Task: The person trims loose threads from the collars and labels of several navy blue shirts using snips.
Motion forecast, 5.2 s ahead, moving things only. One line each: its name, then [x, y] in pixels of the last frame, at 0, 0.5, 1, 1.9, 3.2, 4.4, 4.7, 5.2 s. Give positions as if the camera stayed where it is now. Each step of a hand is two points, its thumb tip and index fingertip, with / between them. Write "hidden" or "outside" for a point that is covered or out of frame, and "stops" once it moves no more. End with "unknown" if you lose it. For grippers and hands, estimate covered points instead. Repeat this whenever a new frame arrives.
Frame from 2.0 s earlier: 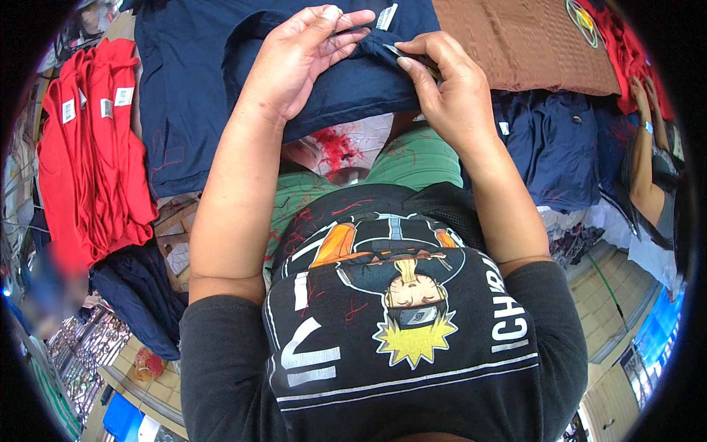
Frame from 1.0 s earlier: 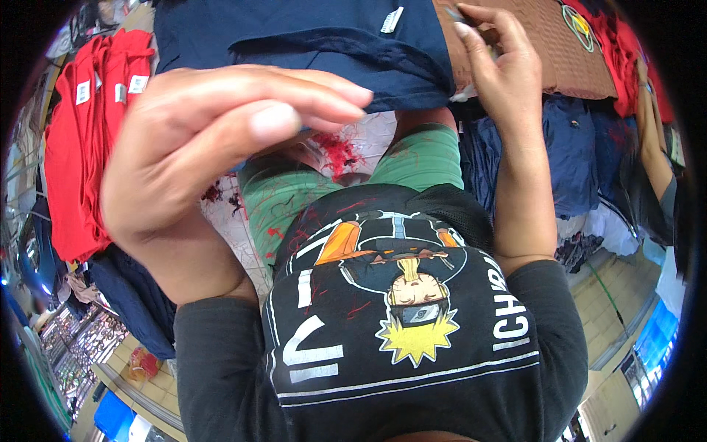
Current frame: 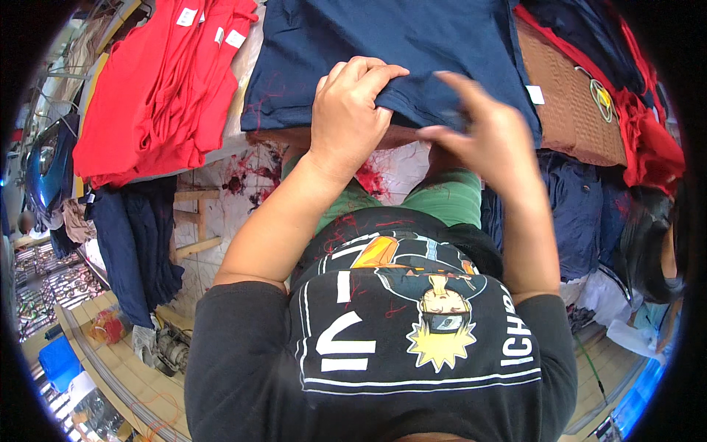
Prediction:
navy blue sleeveless shirt: [387, 44] [416, 65] [421, 56] [421, 56] [418, 42] [416, 59] [414, 62] [424, 55]
yellow-handled thread snips: [464, 116] [560, 111] [441, 76] [440, 82] [427, 74] [409, 93] [394, 102] [391, 97]
left hand: [372, 99]/[397, 73] [319, 117]/[328, 115] [393, 70]/[397, 62] [399, 71]/[394, 69] [391, 66]/[388, 56] [375, 101]/[373, 90] [365, 90]/[363, 91] [363, 89]/[354, 112]
right hand: [451, 114]/[462, 88] [555, 99]/[564, 91] [435, 79]/[440, 64] [434, 86]/[433, 74] [422, 77]/[421, 67] [406, 98]/[403, 85] [398, 108]/[395, 96] [397, 103]/[397, 90]

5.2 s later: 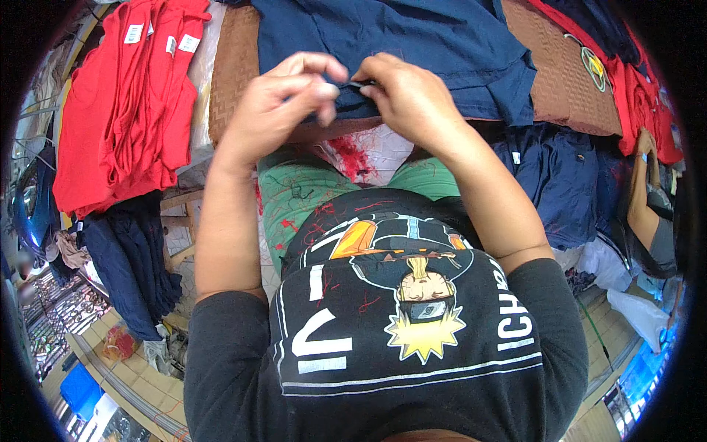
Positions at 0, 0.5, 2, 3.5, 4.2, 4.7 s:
navy blue sleeveless shirt: [392, 33] [377, 36] [399, 36] [395, 43] [400, 30] outside
yellow-handled thread snips: [360, 83] hidden [412, 72] [420, 78] [446, 58] [546, 46]
left hand: [323, 84]/[318, 109] [349, 103]/[348, 82] [372, 77]/[372, 65] [371, 74]/[368, 71] [331, 84]/[316, 53] [87, 75]/[83, 70]
right hand: [367, 89]/[366, 74] [562, 383]/[545, 385] [406, 77]/[409, 67] [409, 84]/[412, 71] [436, 64]/[442, 47] [523, 28]/[521, 27]

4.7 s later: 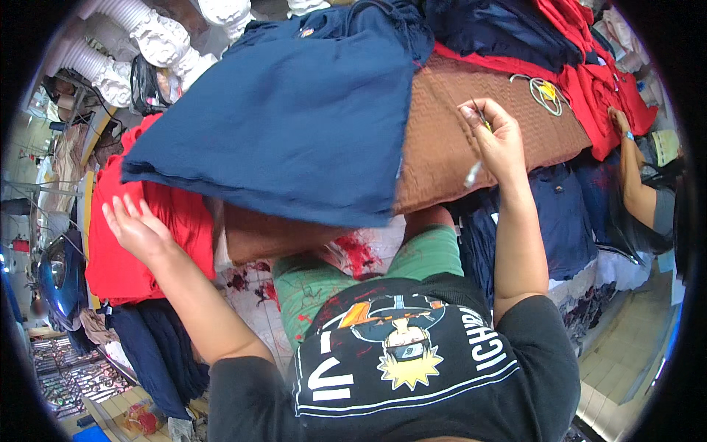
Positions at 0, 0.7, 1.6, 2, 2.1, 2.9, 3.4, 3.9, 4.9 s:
navy blue sleeveless shirt: [304, 127] [304, 101] [316, 145] [325, 140] [330, 141] [332, 150] [330, 156] [330, 162] [341, 158]
yellow-handled thread snips: [483, 117] [399, 29] [465, 166] [467, 167] [464, 165] [482, 167] [475, 177] [464, 177] [485, 180]
left hand: [122, 195]/[115, 186] [321, 212]/[330, 188] [423, 163]/[428, 148] [438, 200]/[437, 174] [448, 185]/[448, 155] [456, 174]/[453, 167] [455, 169]/[447, 166] [457, 175]/[449, 172] [453, 176]/[447, 169]
right hand: [459, 110]/[458, 108] [407, 29]/[403, 25] [456, 165]/[451, 153] [455, 170]/[455, 155] [454, 166]/[455, 154] [467, 169]/[470, 158] [475, 181]/[473, 175] [468, 184]/[466, 174] [480, 185]/[479, 171]

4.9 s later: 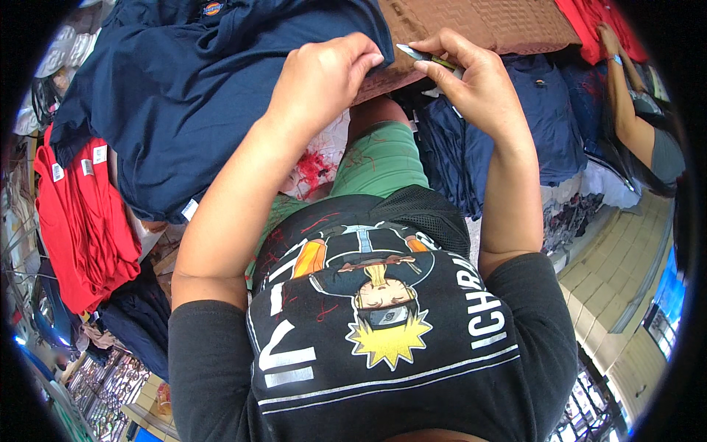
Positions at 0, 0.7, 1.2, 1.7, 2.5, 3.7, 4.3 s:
navy blue sleeveless shirt: [204, 77] [204, 80] [236, 102] [196, 85] [193, 88] stops
yellow-handled thread snips: [429, 59] [404, 67] [436, 49] [408, 59] [384, 79] [374, 47] [381, 45]
left hand: [377, 57]/[367, 49] [375, 51]/[367, 46] [270, 30]/[313, 75] [348, 83]/[343, 60] [333, 79]/[331, 70] [334, 75]/[343, 51] [336, 54]/[329, 53]
right hand: [421, 66]/[418, 47] [405, 73]/[405, 57] [429, 58]/[427, 34] [386, 64]/[387, 46] [373, 84]/[378, 64] [372, 49]/[364, 36] [369, 50]/[369, 36]

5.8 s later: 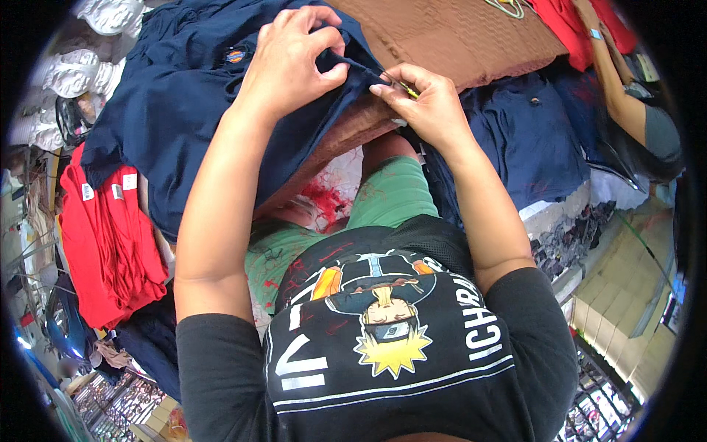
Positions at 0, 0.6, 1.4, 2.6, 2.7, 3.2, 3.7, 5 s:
navy blue sleeveless shirt: [210, 105] [221, 131] [229, 128] [227, 126] [226, 127] [225, 129] [225, 130] [201, 83]
yellow-handled thread snips: [403, 87] [407, 107] [396, 113] [397, 114] [405, 111] [394, 116] [384, 115] hidden
left hand: [332, 68]/[338, 52] [347, 149]/[354, 130] [363, 125]/[360, 104] [358, 113]/[354, 107] [362, 120]/[358, 108] [360, 118]/[355, 104] [362, 121]/[357, 106] [174, 80]/[166, 74]
right hand: [378, 90]/[382, 77] [382, 108]/[382, 97] [379, 118]/[380, 109] [388, 119]/[395, 104] [392, 115]/[399, 101] [382, 122]/[391, 106] [379, 122]/[387, 108] unknown

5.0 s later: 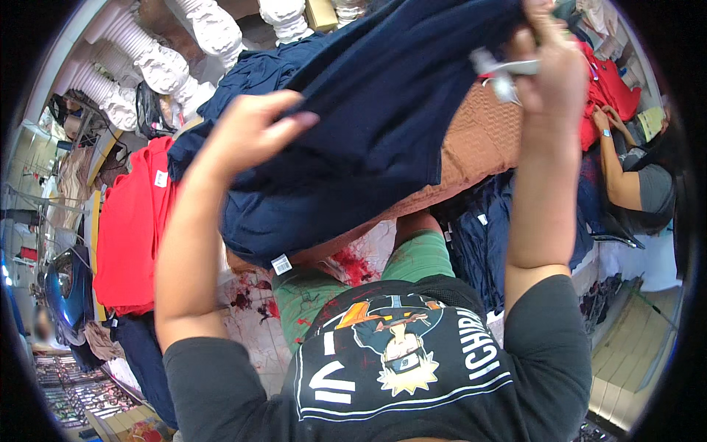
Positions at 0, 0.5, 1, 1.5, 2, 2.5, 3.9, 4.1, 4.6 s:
navy blue sleeveless shirt: [353, 133] [322, 113] [294, 90] [361, 159] [322, 153] [317, 161] [347, 158] [352, 170] [346, 167]
yellow-handled thread snips: [541, 22] [527, 90] [513, 130] [503, 155] [412, 165] [407, 176] [376, 181] [389, 173] [425, 188]
left hand: [311, 121]/[298, 113] [109, 80]/[117, 56] unknown

